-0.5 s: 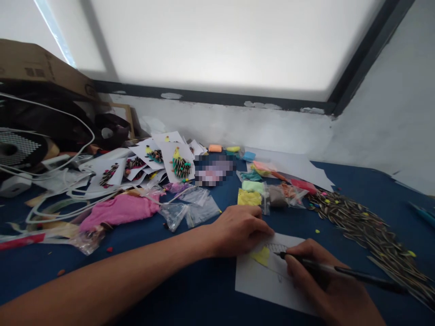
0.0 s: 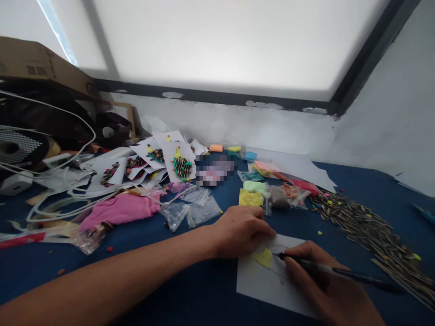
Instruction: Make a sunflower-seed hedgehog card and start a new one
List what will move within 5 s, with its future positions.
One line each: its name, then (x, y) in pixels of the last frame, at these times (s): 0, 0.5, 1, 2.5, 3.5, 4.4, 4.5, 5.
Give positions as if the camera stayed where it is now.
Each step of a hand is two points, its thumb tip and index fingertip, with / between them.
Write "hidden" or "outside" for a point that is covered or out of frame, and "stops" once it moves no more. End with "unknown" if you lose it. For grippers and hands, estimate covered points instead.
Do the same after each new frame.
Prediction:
black pen: (338, 273) (339, 275) (350, 275) (347, 279) (338, 276) (345, 276) stops
left hand: (267, 233)/(275, 237) (267, 234)/(275, 236) (267, 233)/(274, 235) (263, 230)/(261, 234) stops
right hand: (286, 257)/(285, 265) (287, 256)/(285, 267) (293, 257)/(293, 266) (294, 257)/(291, 264) (292, 260)/(287, 263) (298, 258)/(293, 265) stops

